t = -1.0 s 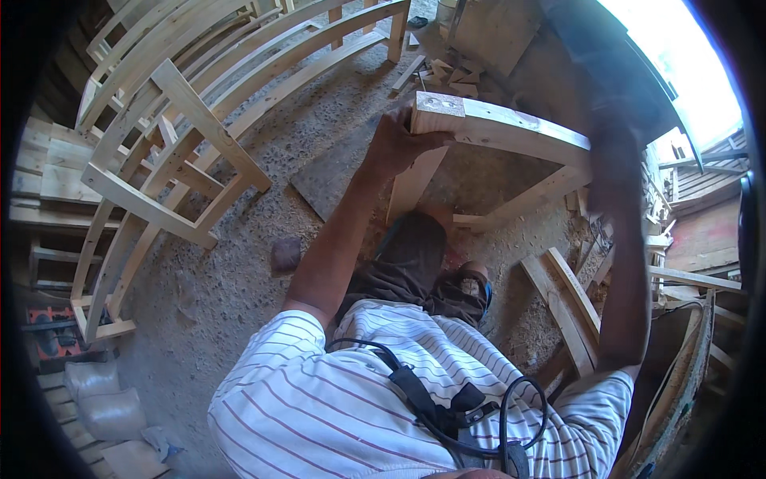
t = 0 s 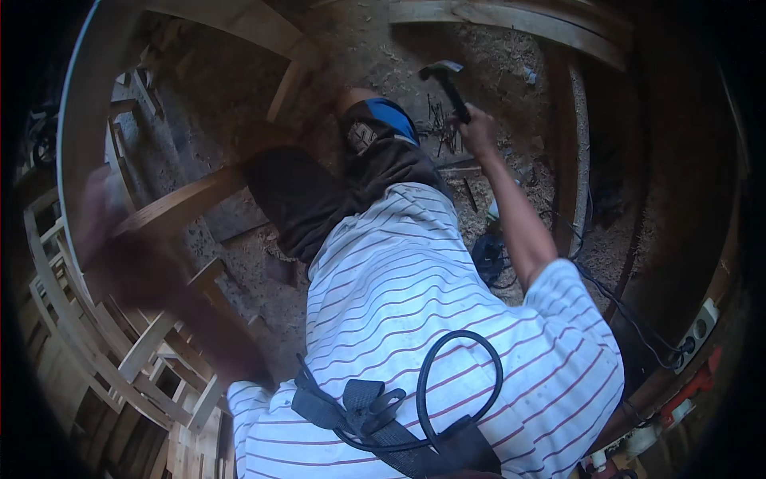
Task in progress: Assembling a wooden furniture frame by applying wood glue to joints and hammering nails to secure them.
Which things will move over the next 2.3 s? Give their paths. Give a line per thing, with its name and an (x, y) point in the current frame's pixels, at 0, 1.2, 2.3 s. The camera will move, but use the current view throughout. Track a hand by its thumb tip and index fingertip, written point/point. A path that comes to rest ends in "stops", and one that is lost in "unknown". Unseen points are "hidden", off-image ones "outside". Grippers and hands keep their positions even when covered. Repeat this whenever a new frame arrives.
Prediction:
claw hammer: (452, 96) (490, 43) hidden
curved wooden frame: (90, 108) (102, 164) (84, 241)
left hand: (143, 216)/(128, 197) (121, 163)/(70, 172) (71, 301)/(71, 279)
right hand: (441, 121)/(445, 115) (449, 50)/(446, 49) (40, 240)/(40, 185)

